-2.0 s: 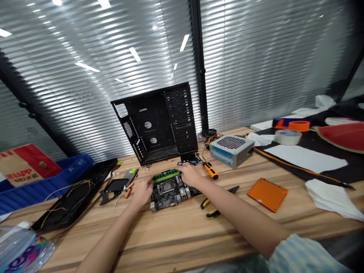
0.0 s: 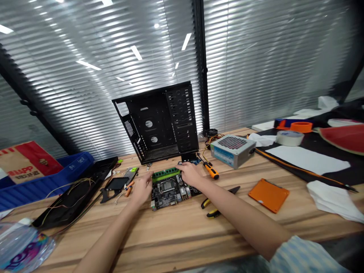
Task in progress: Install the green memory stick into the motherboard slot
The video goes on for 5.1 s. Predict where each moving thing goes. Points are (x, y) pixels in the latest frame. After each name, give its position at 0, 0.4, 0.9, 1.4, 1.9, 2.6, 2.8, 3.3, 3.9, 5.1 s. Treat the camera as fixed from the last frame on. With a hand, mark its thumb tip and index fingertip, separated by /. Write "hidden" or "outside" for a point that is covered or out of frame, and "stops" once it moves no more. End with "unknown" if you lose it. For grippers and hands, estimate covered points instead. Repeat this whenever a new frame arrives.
left hand: (150, 180)/(153, 172) (149, 182)/(153, 172) (149, 182)/(154, 173) (150, 182)/(154, 173) (150, 183)/(155, 175) (151, 181)/(153, 171) (151, 181)/(153, 171) (151, 182)/(154, 171) (150, 182)/(153, 172) (147, 180)/(146, 164)

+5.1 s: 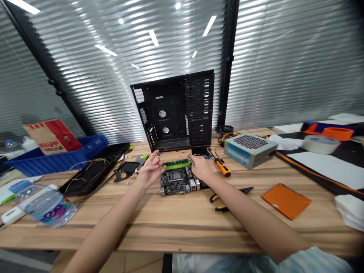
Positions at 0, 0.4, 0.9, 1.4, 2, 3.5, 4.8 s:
left hand: (159, 166)/(158, 152) (158, 162)/(157, 154) (160, 164)/(161, 164) (160, 167)/(162, 166) (160, 167)/(162, 167) (158, 169)/(160, 170) (159, 165)/(161, 166)

